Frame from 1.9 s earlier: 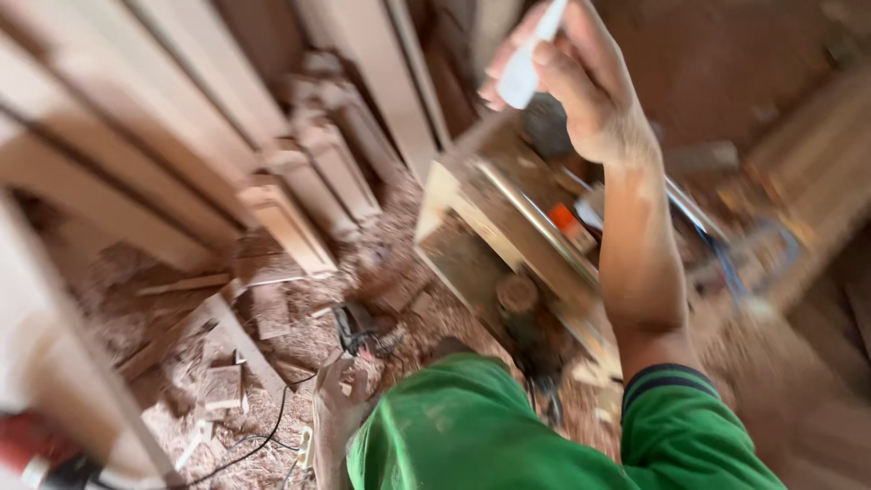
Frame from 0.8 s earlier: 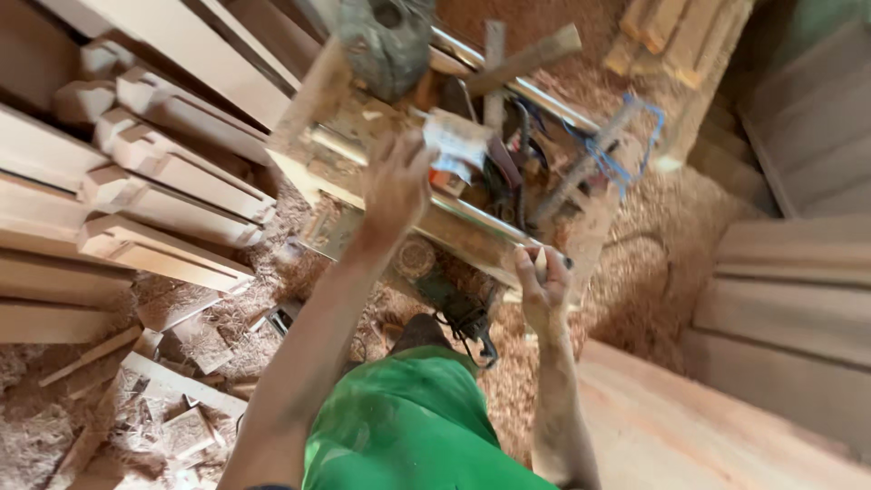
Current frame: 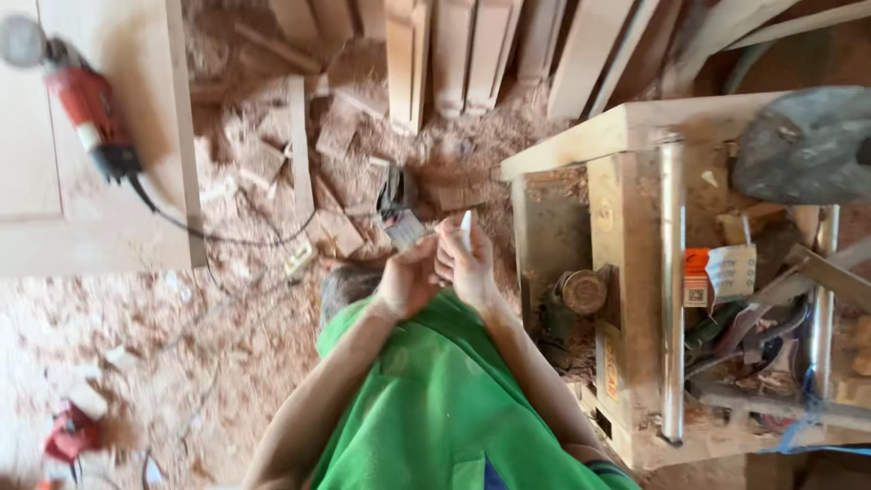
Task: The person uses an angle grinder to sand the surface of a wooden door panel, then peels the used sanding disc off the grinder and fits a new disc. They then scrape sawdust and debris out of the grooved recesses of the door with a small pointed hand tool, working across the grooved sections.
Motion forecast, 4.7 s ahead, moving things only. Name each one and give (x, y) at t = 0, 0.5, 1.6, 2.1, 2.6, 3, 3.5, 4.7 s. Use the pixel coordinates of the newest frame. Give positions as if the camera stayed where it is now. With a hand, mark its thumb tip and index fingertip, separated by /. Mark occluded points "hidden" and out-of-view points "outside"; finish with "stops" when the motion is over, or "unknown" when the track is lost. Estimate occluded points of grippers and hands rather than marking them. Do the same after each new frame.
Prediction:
small white glue bottle: (465, 233) hidden hidden hidden (42, 210) (37, 199) (30, 214) outside
square sandpaper piece with blue print: (406, 231) (355, 232) (382, 279) (309, 313) (163, 297) (56, 276) (44, 243) (44, 221)
small conical glue cap: (468, 218) hidden hidden hidden (66, 200) (42, 188) (33, 202) (33, 202)
left hand: (426, 239)/(443, 239) (338, 283)/(342, 281) (362, 284)/(347, 266) (279, 319)/(285, 316) (132, 310)/(128, 299) outside outside outside
right hand: (450, 228)/(446, 231) (445, 254)/(444, 264) (438, 315)/(433, 321) (335, 246)/(340, 249) (16, 221)/(42, 207) (3, 209)/(26, 186) (5, 217)/(15, 214) outside

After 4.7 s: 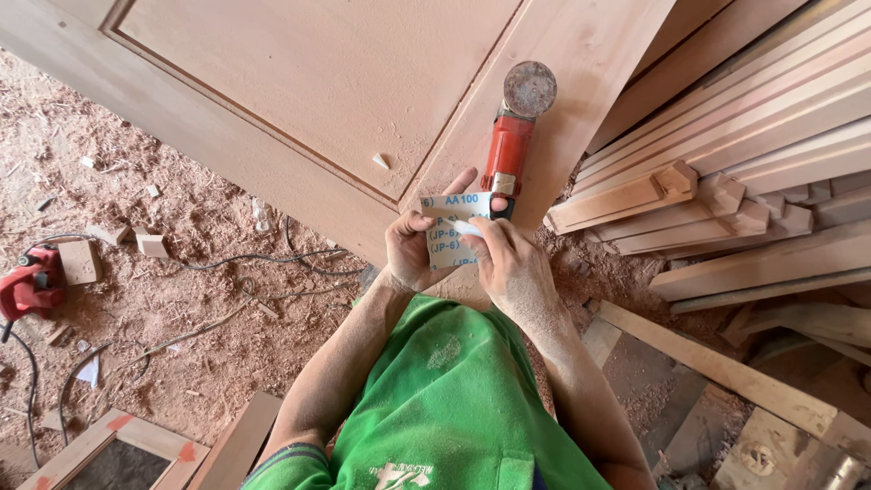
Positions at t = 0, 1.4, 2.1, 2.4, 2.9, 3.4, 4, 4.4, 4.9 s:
small white glue bottle: (470, 229) (486, 247) (494, 261) (518, 241) (493, 254) (510, 241) (514, 257) (492, 199) (417, 159)
square sandpaper piece with blue print: (455, 227) (474, 222) (481, 231) (487, 236) (489, 236) (492, 241) (473, 224) (416, 216) (369, 224)
left hand: (426, 227)/(474, 168) (442, 216)/(490, 162) (447, 230)/(497, 170) (454, 230)/(496, 167) (459, 232)/(504, 173) (462, 240)/(508, 179) (442, 219)/(470, 165) (384, 215)/(401, 156) (337, 220)/(356, 169)
right hand: (467, 239)/(474, 221) (488, 252)/(494, 246) (510, 268)/(505, 268) (517, 245)/(530, 236) (500, 262)/(500, 256) (503, 246)/(518, 241) (520, 255)/(510, 251) (481, 212)/(481, 200) (411, 161)/(407, 147)

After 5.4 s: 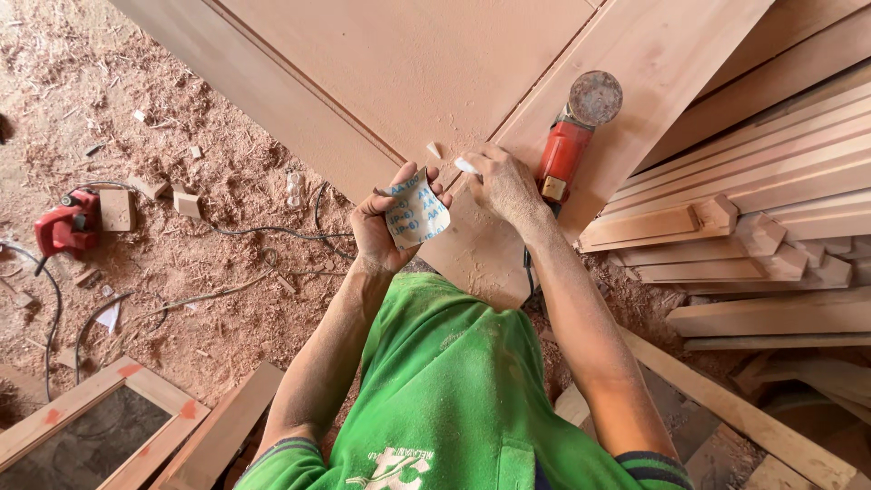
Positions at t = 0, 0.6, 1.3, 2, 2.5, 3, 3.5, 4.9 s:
square sandpaper piece with blue print: (414, 211) (429, 203) (481, 196) (513, 202) (512, 205) (536, 213) (537, 204) (527, 210)
red angle grinder: (565, 151) (567, 147) (602, 251) (538, 280) (530, 276) (525, 281) (540, 258) (531, 258)
left hand: (389, 199)/(414, 166) (400, 195)/(433, 156) (451, 186)/(493, 149) (478, 218)/(536, 172) (482, 220)/(532, 174) (495, 197)/(543, 213) (509, 198)/(516, 203) (489, 197)/(494, 196)
right hand: (471, 173)/(462, 158) (539, 158)/(580, 153) (599, 267)/(578, 230) (516, 306)/(551, 267) (509, 306)/(545, 262) (503, 299)/(534, 275) (515, 280)/(556, 254) (511, 276)/(548, 259)

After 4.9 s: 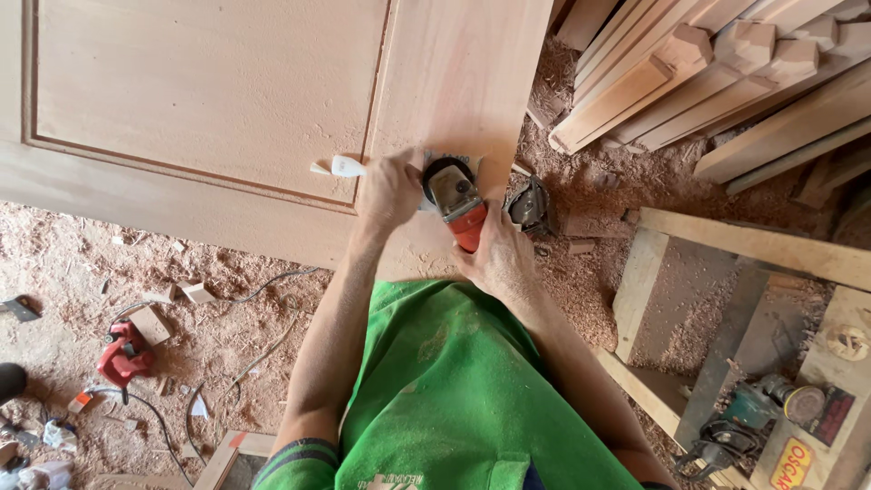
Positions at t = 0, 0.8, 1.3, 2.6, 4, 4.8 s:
square sandpaper piece with blue print: (448, 166) (474, 190) (474, 190) (450, 174) hidden (433, 180)
red angle grinder: (464, 219) (468, 239) (470, 247) (467, 240) (485, 235) (488, 240)
left hand: (405, 172)/(413, 166) (464, 136)/(470, 127) (472, 135)/(465, 129) (395, 159)/(411, 141) (471, 160)/(472, 122) (495, 146)/(493, 145)
right hand: (456, 245)/(486, 209) (477, 281)/(507, 223) (519, 283)/(512, 262) (459, 271)/(492, 235) (472, 269)/(503, 244) (507, 233)/(489, 236)

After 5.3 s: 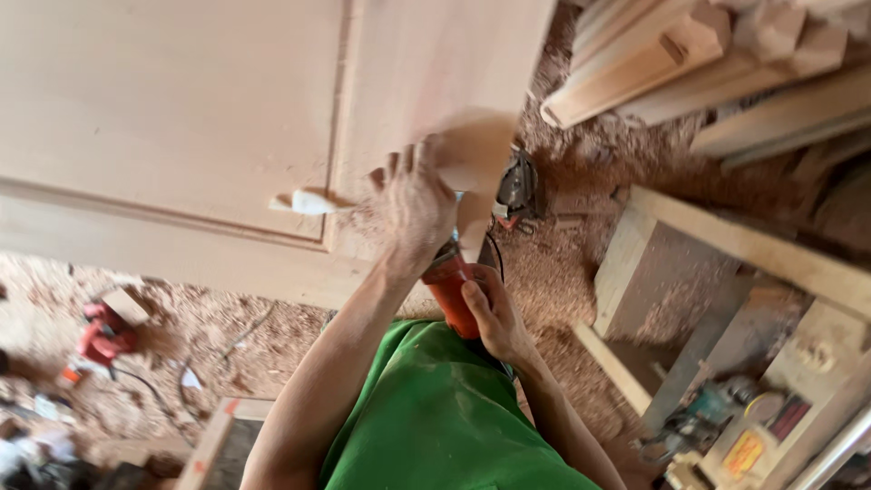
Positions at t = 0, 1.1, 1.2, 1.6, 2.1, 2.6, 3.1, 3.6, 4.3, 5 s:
square sandpaper piece with blue print: hidden (411, 212) (425, 220) (431, 218) (419, 259) (408, 253) (363, 342) (356, 361) (361, 263) (366, 150)
red angle grinder: (455, 289) (471, 265) (489, 281) (493, 330) (484, 370) (471, 378) (450, 402) (440, 453) (470, 446) (502, 363)
left hand: (430, 174)/(433, 138) (377, 158)/(384, 140) (336, 173)/(353, 151) (398, 181)/(444, 196) (418, 211)/(424, 254) (382, 211)/(425, 247) (328, 399)/(350, 358) (354, 392)/(336, 394) (302, 300)/(355, 238) (361, 165)/(432, 158)
right hand: (470, 284)/(458, 273) (459, 310)/(485, 268) (479, 328)/(481, 287) (508, 358)/(482, 350) (472, 416)/(473, 383) (460, 433)/(465, 394) (445, 489)/(443, 368) outside/(438, 390) outside/(494, 402) (477, 468)/(490, 333)

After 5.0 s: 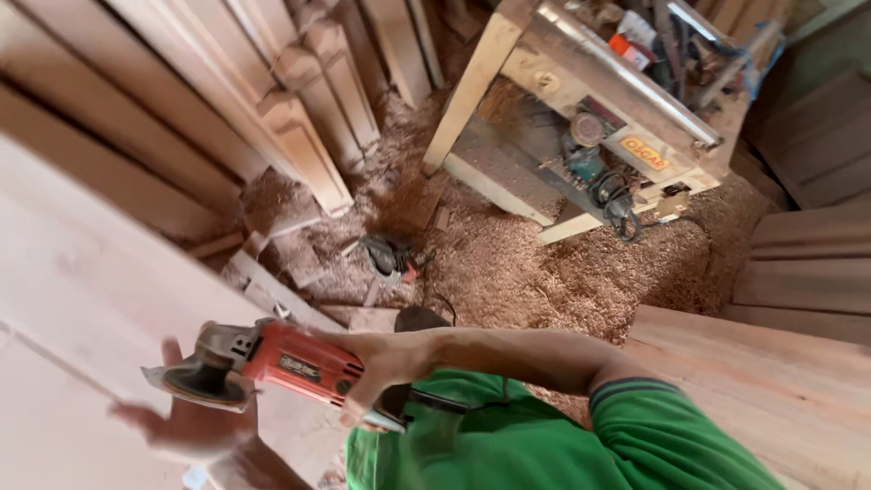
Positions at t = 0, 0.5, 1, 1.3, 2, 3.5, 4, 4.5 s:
square sandpaper piece with blue print: (191, 388) (229, 307) (333, 234) (359, 238) (385, 249) (447, 165) (472, 149) (467, 169)
red angle grinder: (297, 363) (299, 324) (386, 276) (417, 280) (451, 288) (513, 241) (520, 236) (527, 246)
dark metal scissors: hidden hidden hidden hidden hidden (560, 154) (509, 139) (535, 152)
left hand: (131, 406)/(180, 347) (326, 332)/(315, 308) (401, 266)/(369, 243) (417, 258)/(386, 239) (453, 274)/(423, 255) (496, 250)/(511, 224) (513, 241)/(502, 211) (520, 254)/(489, 215)
right hand: (353, 423)/(298, 359) (357, 374)/(326, 272) (539, 222)/(530, 220) (709, 107)/(703, 114) (653, 102)/(663, 107) (560, 166)/(556, 155) (508, 170)/(513, 137) (533, 180)/(530, 163)

